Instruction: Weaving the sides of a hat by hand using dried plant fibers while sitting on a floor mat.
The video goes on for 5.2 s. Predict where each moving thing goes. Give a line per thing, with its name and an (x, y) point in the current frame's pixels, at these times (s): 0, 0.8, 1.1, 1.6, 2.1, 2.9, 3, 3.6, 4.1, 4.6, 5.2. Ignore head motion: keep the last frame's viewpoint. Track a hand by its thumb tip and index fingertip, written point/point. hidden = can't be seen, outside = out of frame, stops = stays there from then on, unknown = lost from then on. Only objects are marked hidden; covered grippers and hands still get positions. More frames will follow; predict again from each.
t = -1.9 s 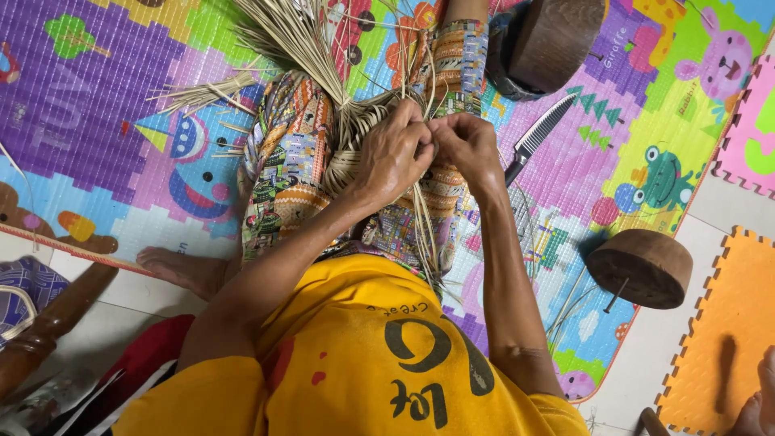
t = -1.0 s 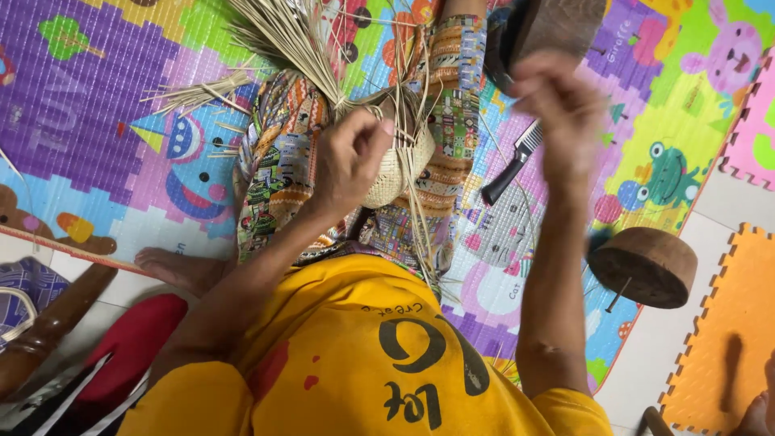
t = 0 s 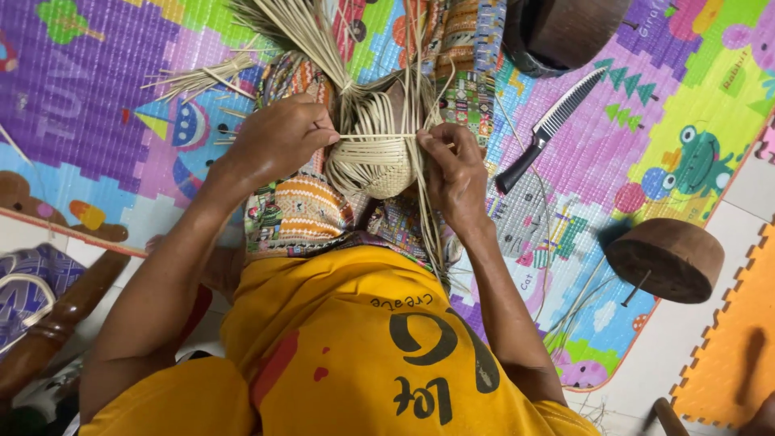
partly woven straw hat on a wooden mold: (380, 145) (377, 142) (391, 140) (392, 140) (403, 142) (405, 138) (409, 142) (401, 144) (401, 146) (388, 146) (393, 146)
left hand: (328, 135)/(320, 141) (322, 133)/(320, 141) (332, 130)/(330, 135) (184, 40)/(190, 41) (248, 157)/(247, 141) (434, 66)/(404, 91) (461, 82)/(418, 81) (445, 77)/(452, 47) (443, 67)/(441, 19) (508, 340)/(555, 363) (403, 135)/(410, 87)
right hand: (430, 144)/(417, 138) (411, 133)/(404, 126) (362, 139)/(349, 130) (357, 143)/(348, 128) (361, 151)/(354, 140) (421, 230)/(429, 214) (417, 202)/(447, 171) (405, 169)/(447, 107) (406, 171)/(430, 121) (399, 163)/(424, 118) (411, 160)/(413, 149)

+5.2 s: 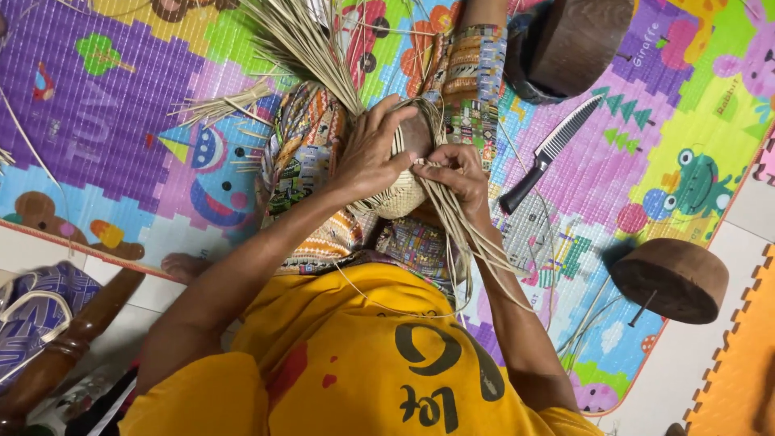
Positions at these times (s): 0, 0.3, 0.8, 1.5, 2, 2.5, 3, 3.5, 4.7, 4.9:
left hand: (406, 157)/(412, 113) (406, 158)/(417, 115) (412, 154)/(410, 147) (405, 158)/(407, 158) (403, 155)/(405, 139) (410, 156)/(409, 137) (413, 156)/(413, 149) (411, 149)/(415, 145) (397, 106)/(393, 48) (395, 154)/(407, 107)
right hand: (415, 180)/(416, 170) (423, 157)/(419, 148) (432, 168)/(428, 167) (420, 171)/(417, 164) (418, 150)/(418, 147) (421, 149)/(422, 142) (429, 171)/(430, 170) (429, 173)/(432, 168) (510, 248)/(516, 233) (443, 178)/(445, 168)

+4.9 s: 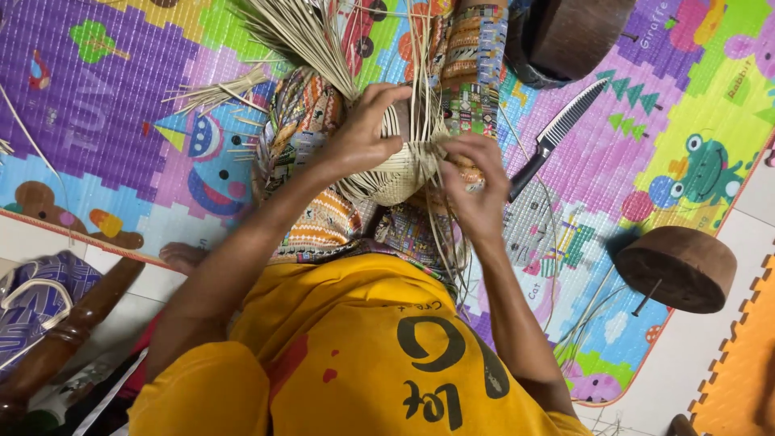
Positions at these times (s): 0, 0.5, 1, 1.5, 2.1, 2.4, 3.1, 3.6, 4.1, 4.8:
left hand: (396, 141)/(409, 92) (395, 146)/(412, 96) (415, 144)/(440, 139) (404, 194)/(428, 177) (408, 185)/(430, 171) (412, 153)/(427, 148) (440, 127)/(432, 132) (326, 143)/(329, 152) (309, 140)/(315, 144) (231, 20)/(234, 16)
right hand: (445, 166)/(447, 155) (414, 152)/(414, 141) (414, 203)/(428, 198) (430, 146)/(431, 137) (434, 142)/(431, 139) (433, 134)/(436, 138) (604, 88)/(602, 93) (433, 139)/(431, 131) (431, 149)/(416, 144) (343, 141)/(345, 137)

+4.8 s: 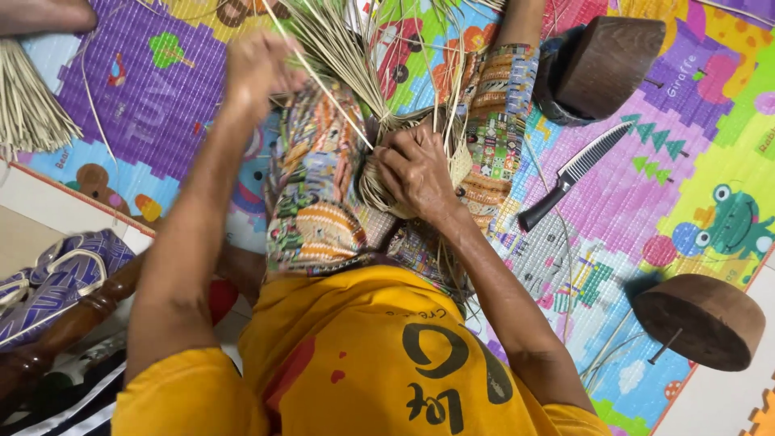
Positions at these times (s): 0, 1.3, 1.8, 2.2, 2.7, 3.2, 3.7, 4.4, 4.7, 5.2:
left hand: (289, 50)/(292, 47) (366, 126)/(368, 127) (382, 169)/(388, 162) (377, 166)/(381, 165) (374, 167)/(383, 165) (376, 166)/(382, 167) (378, 169)/(383, 165) (380, 163)/(383, 164) (379, 157)/(381, 163) (375, 168)/(378, 164)
right hand: (374, 161)/(376, 158) (470, 150)/(469, 140) (456, 170)/(453, 163) (447, 169)/(440, 164) (448, 170)/(439, 165) (440, 173)/(438, 170) stops

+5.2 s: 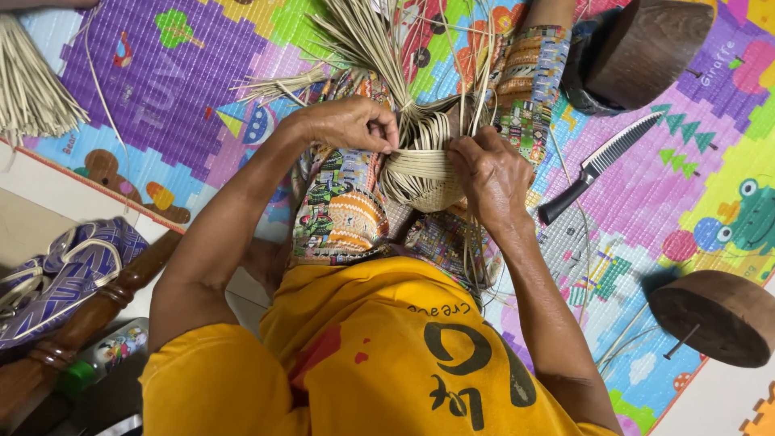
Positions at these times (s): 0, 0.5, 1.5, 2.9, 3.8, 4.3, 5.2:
left hand: (388, 153)/(391, 149) (400, 117)/(406, 118) (389, 137)/(397, 141) (449, 104)/(424, 46) (435, 151)/(415, 111) (434, 155)/(408, 109) (437, 150)/(448, 156)
right hand: (455, 152)/(457, 152) (457, 151)/(458, 153) (460, 150)/(459, 152) (464, 147)/(470, 131) (473, 151)/(454, 147) (425, 139)/(426, 134) (417, 258)/(417, 256)

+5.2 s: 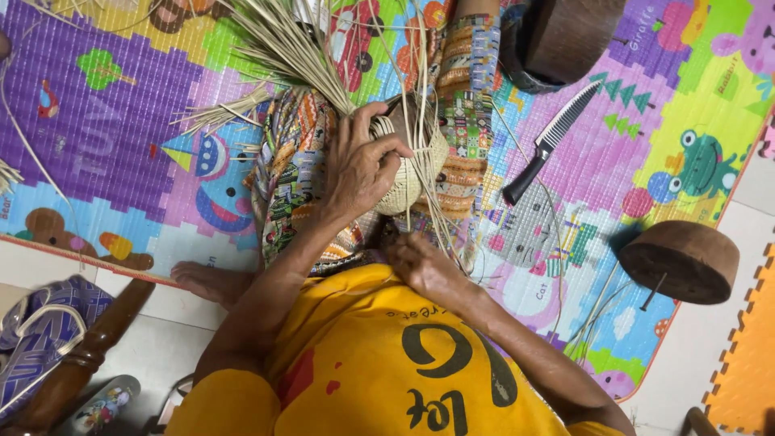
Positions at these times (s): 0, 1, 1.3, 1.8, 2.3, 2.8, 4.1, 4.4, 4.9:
partly woven straw hat on a wooden mold: (397, 160) (400, 165) (400, 162) (397, 166) (406, 168) (411, 170) (415, 167) (413, 160) (419, 160)
left hand: (392, 153)/(404, 158) (408, 156)/(405, 158) (401, 152)/(402, 140) (401, 152)/(383, 102) (373, 171)/(359, 161) (336, 141)/(350, 125) (262, 168)/(271, 158) (410, 118)/(399, 109) (416, 175)/(416, 106)
right hand: (391, 264)/(392, 261) (419, 190)/(423, 160) (422, 167)/(418, 162) (403, 168)/(411, 147) (418, 165)/(422, 162) (425, 167)/(435, 167) (424, 170)/(424, 162) (441, 183)/(455, 144) (428, 172)/(444, 155)

